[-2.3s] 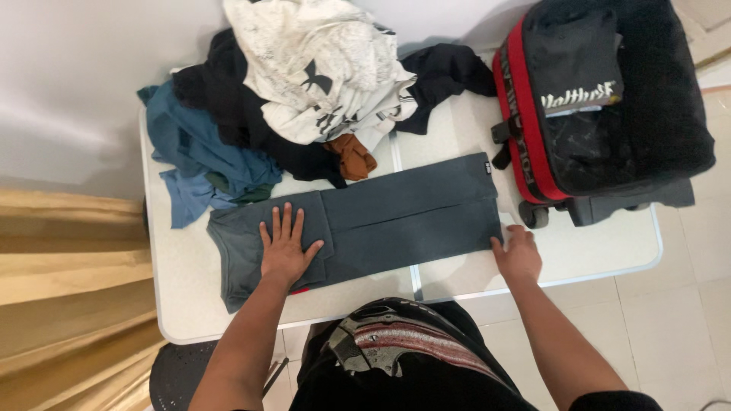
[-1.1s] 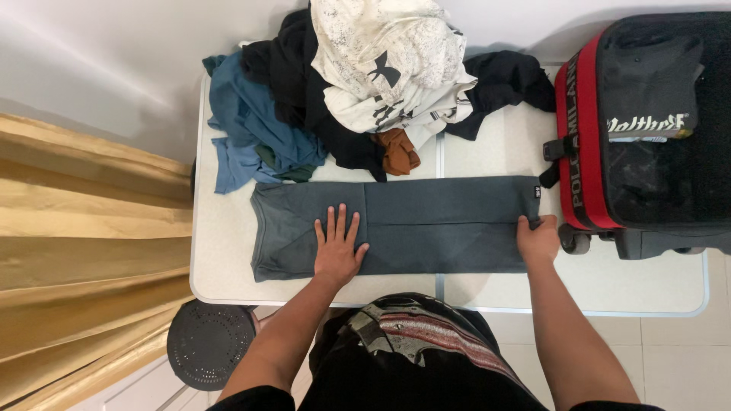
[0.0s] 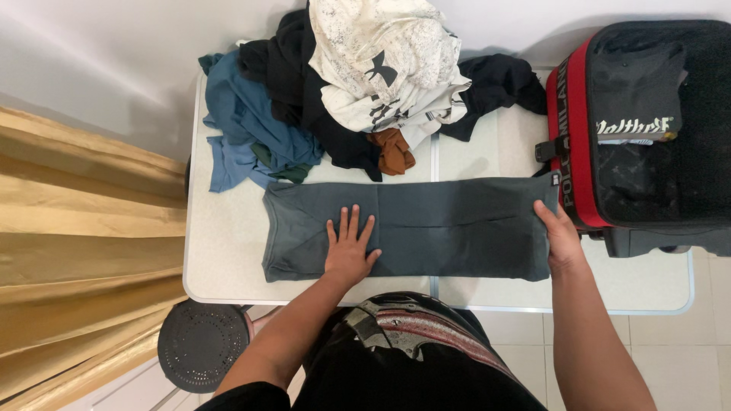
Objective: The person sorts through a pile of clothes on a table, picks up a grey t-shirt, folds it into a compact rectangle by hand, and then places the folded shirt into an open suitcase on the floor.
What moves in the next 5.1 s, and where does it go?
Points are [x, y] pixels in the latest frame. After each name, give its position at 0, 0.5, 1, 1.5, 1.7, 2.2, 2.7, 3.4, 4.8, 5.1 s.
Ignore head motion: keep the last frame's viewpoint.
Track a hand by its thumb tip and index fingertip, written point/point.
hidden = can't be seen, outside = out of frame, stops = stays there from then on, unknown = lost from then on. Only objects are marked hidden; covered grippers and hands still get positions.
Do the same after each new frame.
grey t-shirt with red lettering: [409, 228] [364, 229] [346, 230] [345, 229] [343, 231] [341, 233] [339, 236] [338, 234] [347, 239] [345, 236]
left hand: [379, 251]/[371, 217] [398, 211]/[399, 199] [327, 204]/[334, 194] [293, 214]/[279, 206] [291, 228]/[276, 216] [283, 245]/[262, 227] [274, 249]/[267, 228] [350, 260]/[340, 229] [351, 259]/[339, 228] [382, 258]/[366, 223]
right hand: [536, 202]/[531, 195] [442, 200]/[440, 191] [323, 225]/[318, 198] [306, 239]/[305, 218] [364, 230]/[365, 215] [386, 229]/[387, 211] [379, 239]/[378, 220] [402, 197]/[398, 193] [400, 247]/[420, 242] [409, 242]/[416, 241]

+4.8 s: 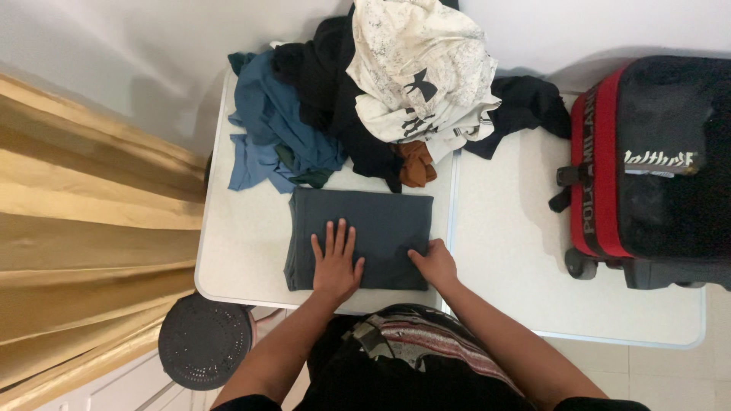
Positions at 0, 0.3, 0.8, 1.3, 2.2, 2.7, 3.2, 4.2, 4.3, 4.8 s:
grey t-shirt with red lettering: [360, 240] [358, 237] [402, 233] [375, 233] [363, 237] [367, 235] [367, 235] [413, 213] [418, 194] [415, 228]
left hand: [363, 261]/[354, 229] [395, 262]/[381, 226] [428, 252]/[409, 221] [406, 208]/[400, 204] [344, 219]/[333, 203] [374, 246]/[368, 217] [376, 246]/[368, 217] [387, 183]/[371, 156] [385, 185]/[364, 153] [373, 248]/[349, 216]
right hand: [411, 252]/[431, 248] [419, 247]/[426, 247] [464, 237]/[470, 238] [400, 243]/[412, 235] [385, 285]/[383, 276] [393, 268]/[388, 245] [384, 250]/[395, 244] [445, 233]/[444, 221] [465, 223]/[459, 205] [445, 275]/[458, 245]

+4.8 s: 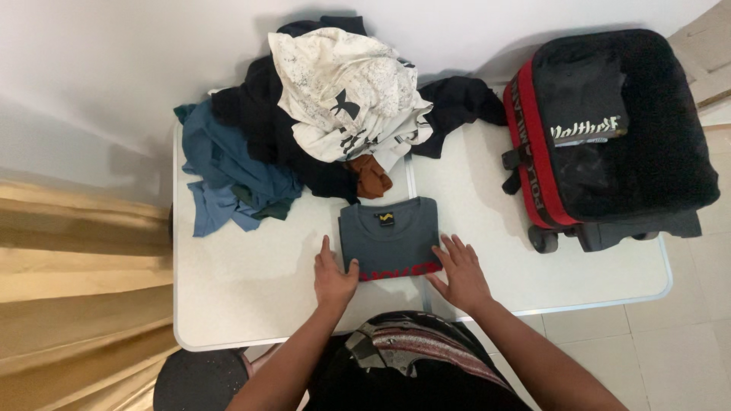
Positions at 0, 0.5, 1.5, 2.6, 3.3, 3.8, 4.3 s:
grey t-shirt with red lettering: [389, 239] [385, 239] [384, 251] [546, 176] [553, 181] [552, 184] [560, 181]
left hand: [354, 266]/[325, 241] [353, 275]/[339, 246] [359, 256]/[336, 254] [517, 192]/[497, 172] [555, 185]/[517, 170] [583, 204]/[549, 211] [613, 226]/[567, 217]
right hand: [427, 278]/[433, 246] [415, 261]/[418, 234] [412, 255]/[431, 247] [593, 178]/[597, 154] [576, 186]/[583, 172] [587, 185]/[603, 168] [575, 180]/[583, 170]

